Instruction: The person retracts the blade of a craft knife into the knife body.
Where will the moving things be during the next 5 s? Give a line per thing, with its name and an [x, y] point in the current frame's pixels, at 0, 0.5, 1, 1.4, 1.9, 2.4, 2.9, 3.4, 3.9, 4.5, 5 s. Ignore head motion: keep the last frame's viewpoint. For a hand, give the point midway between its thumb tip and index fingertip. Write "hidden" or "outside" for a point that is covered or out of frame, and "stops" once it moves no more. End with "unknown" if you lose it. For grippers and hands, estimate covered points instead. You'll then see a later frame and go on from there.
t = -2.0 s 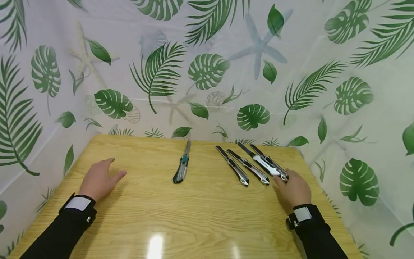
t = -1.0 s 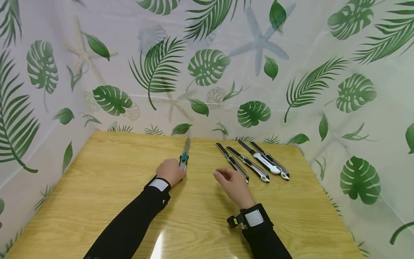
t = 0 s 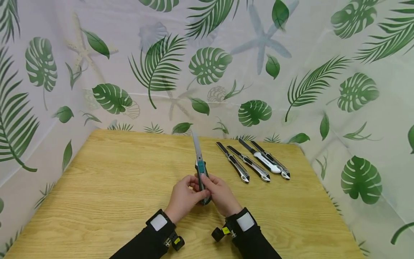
teal and black craft knife: [202, 177] [196, 195] [196, 200] [197, 201] [197, 202] [197, 202] [197, 202] [197, 202] [196, 202] stops
left hand: [212, 182] [200, 178] [202, 183] [202, 186] [202, 186] [203, 186] [203, 186] [203, 187] [202, 186] [201, 185] [199, 183]
right hand: [206, 171] [202, 186] [202, 190] [204, 193] [204, 193] [203, 195] [203, 196] [202, 195] [202, 196] [201, 196] [199, 196]

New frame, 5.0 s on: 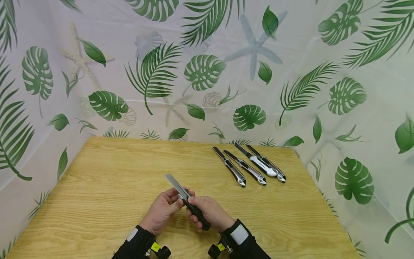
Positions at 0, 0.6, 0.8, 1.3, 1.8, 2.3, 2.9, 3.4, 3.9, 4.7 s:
teal and black craft knife: [191, 205] [189, 205] [187, 204] [184, 203] [183, 203] [181, 202] [170, 190] [177, 183] [173, 181] [139, 160]
left hand: [196, 188] [192, 184] [190, 182] [188, 180] [187, 180] [187, 179] [175, 171] [187, 180] [187, 179] [153, 164]
right hand: [196, 200] [193, 199] [192, 200] [189, 200] [188, 202] [187, 202] [186, 196] [188, 191] [187, 195] [188, 200]

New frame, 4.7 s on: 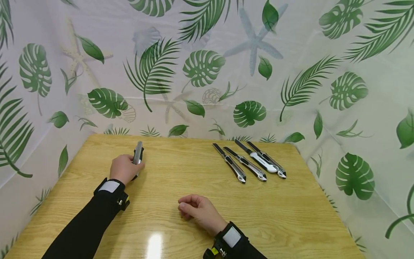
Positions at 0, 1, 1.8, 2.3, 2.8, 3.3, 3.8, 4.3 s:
silver and black craft knife: [234, 167] [234, 167] [234, 167] [234, 167] [234, 167] [233, 167] [232, 166] [224, 164]
left hand: [153, 162] [153, 164] [154, 164] [163, 157] [178, 182] stops
right hand: [188, 197] [189, 197] [188, 197] [211, 178] [245, 166] [244, 171] [243, 174] [233, 169]

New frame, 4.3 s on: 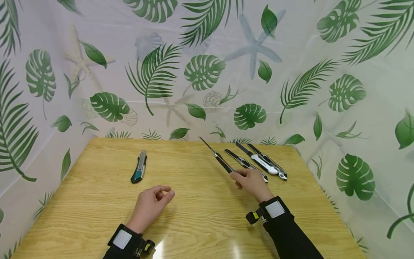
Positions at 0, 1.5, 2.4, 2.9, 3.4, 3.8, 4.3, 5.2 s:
silver and black craft knife: [226, 165] [189, 199] [195, 204] [195, 206] stops
left hand: [183, 185] [190, 175] [201, 184] [201, 185] [200, 185] [199, 184] [197, 184] [193, 182]
right hand: [235, 171] [198, 197] [202, 199] [202, 200] [202, 200] [202, 201] [200, 201] [196, 202]

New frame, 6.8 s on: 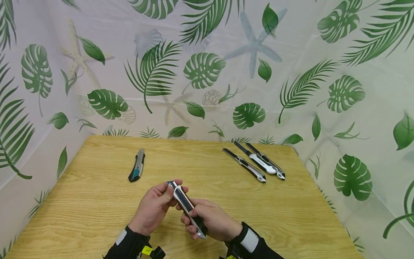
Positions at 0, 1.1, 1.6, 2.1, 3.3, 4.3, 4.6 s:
silver and black craft knife: [187, 209] [178, 202] [184, 189] [186, 188] [164, 159] [162, 162] [160, 164]
left hand: [187, 179] [178, 174] [192, 185] [197, 188] [174, 165] [173, 167] [175, 162]
right hand: [191, 204] [191, 203] [195, 194] [196, 195] [208, 192] [212, 191] [227, 183]

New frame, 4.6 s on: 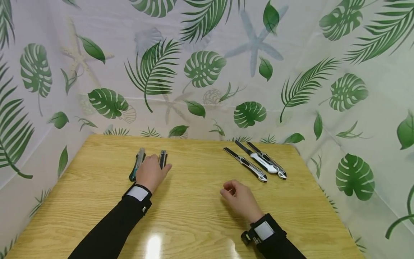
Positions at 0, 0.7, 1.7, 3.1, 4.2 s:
silver and black craft knife: [252, 168] [249, 166] [234, 170] [181, 201] [192, 215]
left hand: [175, 161] [196, 191] [195, 188] [184, 178] [196, 192]
right hand: [227, 183] [257, 166] [243, 171] [191, 206] [199, 206]

